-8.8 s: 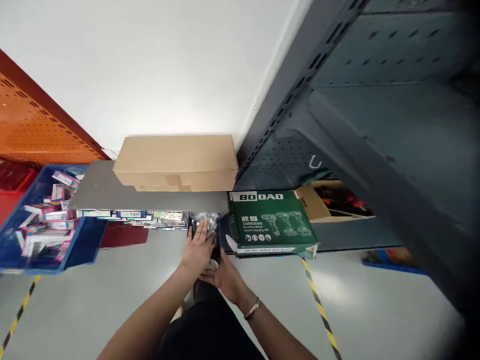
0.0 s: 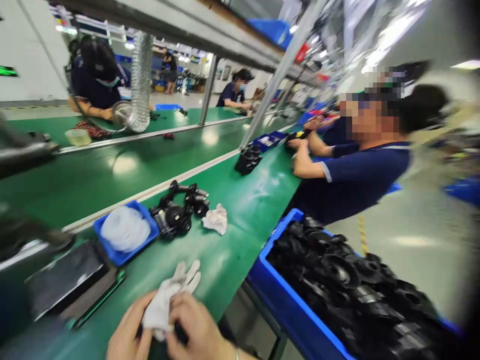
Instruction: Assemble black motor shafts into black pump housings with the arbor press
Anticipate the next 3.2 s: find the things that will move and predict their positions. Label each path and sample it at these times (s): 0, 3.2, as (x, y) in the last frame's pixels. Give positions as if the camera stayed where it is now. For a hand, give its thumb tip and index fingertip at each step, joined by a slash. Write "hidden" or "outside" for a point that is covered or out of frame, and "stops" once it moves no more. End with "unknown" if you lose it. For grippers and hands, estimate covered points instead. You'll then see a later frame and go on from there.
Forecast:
left hand: (153, 318)/(156, 297) (188, 303)/(192, 296)
right hand: (165, 331)/(166, 318) (205, 258)/(201, 261)

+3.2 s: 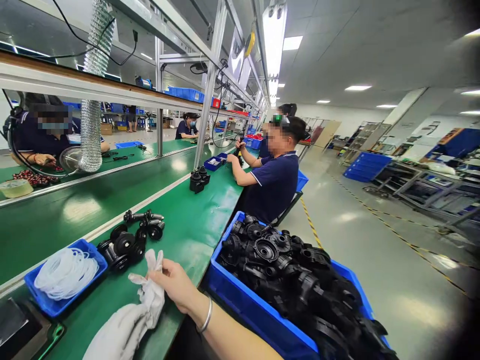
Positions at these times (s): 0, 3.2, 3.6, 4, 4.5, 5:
black motor shaft with round impeller: (155, 227) (155, 227) (155, 227) (155, 227) (155, 227) (156, 237)
right hand: (150, 266)/(150, 272) (134, 310)/(136, 313) (124, 295)/(114, 298) (139, 284)/(120, 276) (163, 231)/(167, 214) (150, 239)/(151, 233)

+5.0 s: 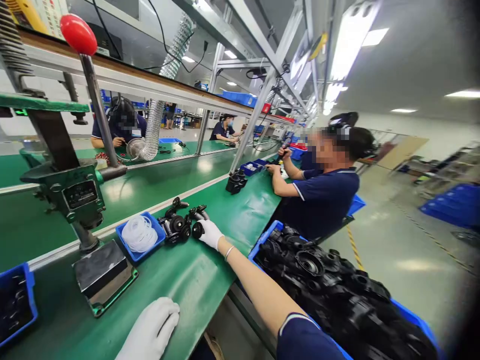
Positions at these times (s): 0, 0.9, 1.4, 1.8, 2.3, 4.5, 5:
black motor shaft with round impeller: (198, 227) (153, 286) (161, 291) (159, 290) (161, 289) (139, 299) (139, 300)
left hand: (174, 318)/(180, 316) (153, 298)/(153, 290) (157, 305)/(159, 295) (154, 303)/(155, 296) (154, 303)/(154, 303) unknown
right hand: (194, 227)/(194, 222) (174, 288)/(166, 252) (173, 294)/(166, 268) (168, 289)/(163, 268) (175, 293)/(168, 268) (155, 298)/(149, 283) (146, 317)/(142, 290)

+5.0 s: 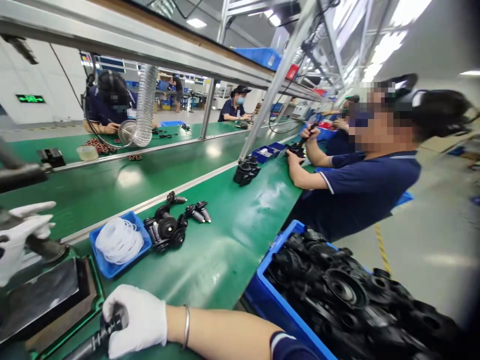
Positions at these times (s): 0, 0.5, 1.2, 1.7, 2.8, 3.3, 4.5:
black motor shaft with round impeller: (103, 335) (100, 332) (105, 322) (105, 314) (111, 305) (109, 308) (106, 310)
small black bushing cap: hidden hidden hidden hidden outside (48, 340) (64, 325)
right hand: outside/(108, 322) (111, 349)/(112, 314) (123, 324)/(119, 304) (107, 309)/(119, 296) (111, 310)/(123, 289) (111, 312)/(124, 292) (118, 311)/(119, 302)

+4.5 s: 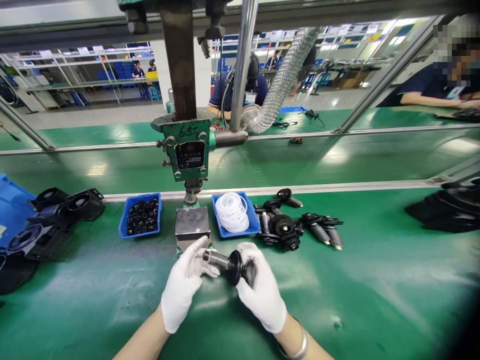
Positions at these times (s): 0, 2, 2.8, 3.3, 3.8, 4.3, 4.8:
black motor shaft with round impeller: (230, 266) (232, 268) (232, 269) (233, 269) (235, 269) (236, 270) (242, 264)
small black bushing cap: (205, 255) (208, 258) hidden hidden hidden (213, 257) (222, 251)
black pump housing: (13, 273) (13, 273) (13, 273) outside (86, 290) (147, 274) (166, 283)
left hand: (209, 268)/(206, 237) (207, 264)/(201, 240) (211, 275)/(210, 241) outside (60, 320)/(53, 293) (159, 283)/(139, 254) (165, 296)/(167, 254)
right hand: (235, 273)/(241, 268) (234, 286)/(246, 269) (240, 277)/(245, 265) unknown

